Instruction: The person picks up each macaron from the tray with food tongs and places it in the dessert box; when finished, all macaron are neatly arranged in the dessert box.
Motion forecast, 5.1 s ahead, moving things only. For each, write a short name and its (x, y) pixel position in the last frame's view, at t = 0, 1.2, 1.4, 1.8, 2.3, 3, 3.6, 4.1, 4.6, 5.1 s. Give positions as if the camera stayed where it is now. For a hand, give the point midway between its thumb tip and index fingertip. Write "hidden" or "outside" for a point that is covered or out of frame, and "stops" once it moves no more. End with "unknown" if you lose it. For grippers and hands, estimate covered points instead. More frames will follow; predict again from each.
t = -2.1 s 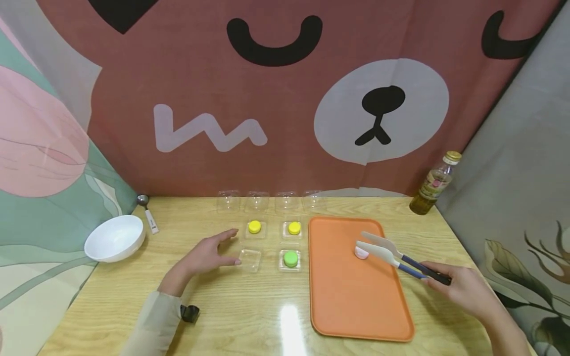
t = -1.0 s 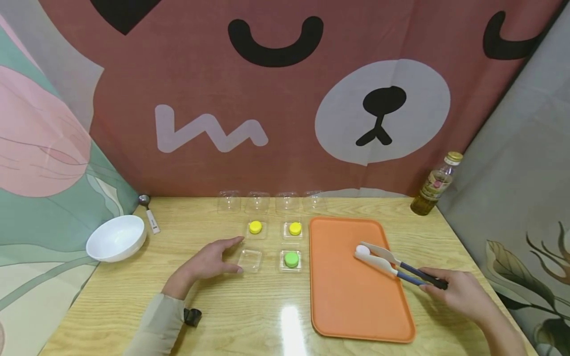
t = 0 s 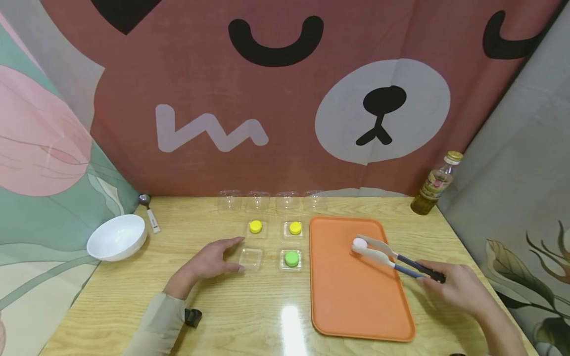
food tongs with blue handles: (407, 266) (343, 236) (331, 238) (319, 239) (304, 246) (296, 251) (296, 251) (296, 251) (296, 252) (307, 244)
pale pink macaron: (360, 244) (296, 224) (284, 228) (273, 232) (259, 242) (253, 252) stops
right hand: (418, 270) (354, 239) (341, 242) (327, 241) (311, 248) (303, 254) (303, 255) (303, 256) (304, 256) (314, 247)

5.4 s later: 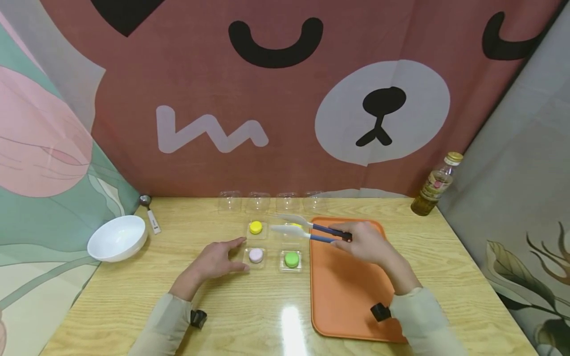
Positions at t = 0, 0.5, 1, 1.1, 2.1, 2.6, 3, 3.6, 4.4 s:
food tongs with blue handles: (322, 234) (364, 221) (398, 228) (402, 230) (426, 252) (424, 253) (423, 257) (426, 266) (426, 266)
right hand: (330, 237) (374, 225) (408, 232) (412, 236) (438, 258) (437, 261) (433, 264) (425, 244) (353, 195)

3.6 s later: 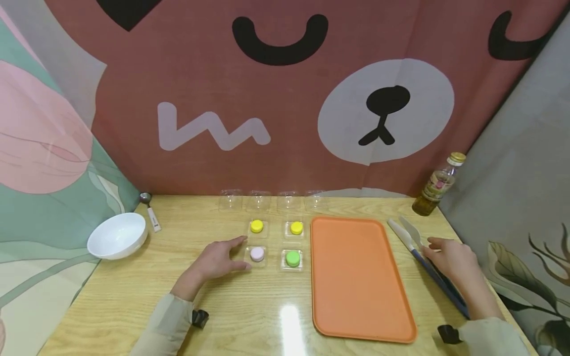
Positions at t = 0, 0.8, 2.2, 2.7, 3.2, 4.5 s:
clear plastic dome lid: (315, 200) (315, 200) (315, 200) (326, 202) (330, 195) (304, 197)
right hand: (427, 244) (354, 195) (329, 203) (342, 199) (348, 196) (320, 199)

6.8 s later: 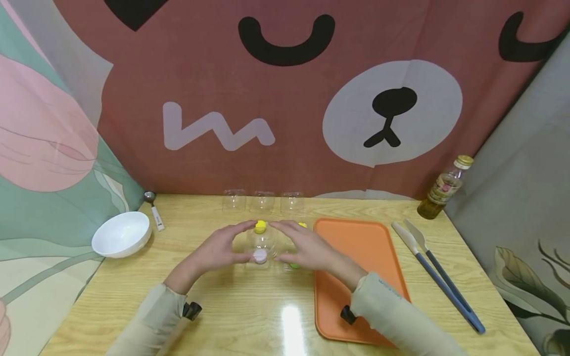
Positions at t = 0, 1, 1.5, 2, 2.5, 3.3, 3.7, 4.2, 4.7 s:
clear plastic dome lid: (260, 243) (258, 253) stops
left hand: (258, 240) (254, 252) (254, 252) (254, 254) (254, 254) (253, 254) (253, 254) (253, 254) (243, 228)
right hand: (272, 241) (264, 252) (264, 254) (264, 255) (264, 255) (264, 256) (266, 254) (275, 229) (297, 197)

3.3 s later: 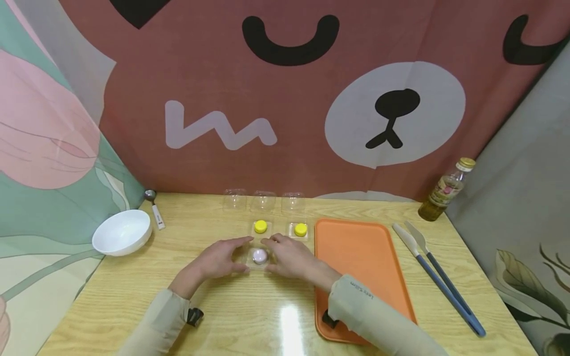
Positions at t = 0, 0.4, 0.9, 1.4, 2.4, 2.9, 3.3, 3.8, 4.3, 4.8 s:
clear plastic dome lid: (293, 203) (293, 203) (293, 203) (293, 203) (293, 203) (294, 203) (293, 202) (292, 197) (298, 187) (295, 190)
left hand: (254, 254) (254, 254) (254, 254) (244, 227) (256, 223) (257, 223) (257, 224) (257, 224) (257, 224) (257, 205)
right hand: (265, 256) (266, 254) (276, 229) (298, 198) (310, 200) (308, 202) (306, 203) (306, 194) (311, 188) (308, 193)

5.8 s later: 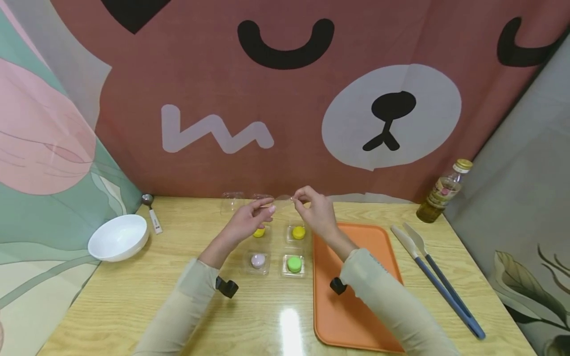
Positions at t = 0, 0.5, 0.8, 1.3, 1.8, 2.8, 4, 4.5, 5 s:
clear plastic dome lid: (282, 203) (280, 206) (274, 208) (267, 214) (262, 220) (258, 228) stops
left hand: (278, 203) (279, 206) (273, 207) (267, 212) (262, 217) (257, 226) (256, 229) (254, 223) (225, 199)
right hand: (297, 199) (293, 202) (287, 211) (278, 217) (271, 220) (266, 225) (272, 224) (302, 218) (303, 228)

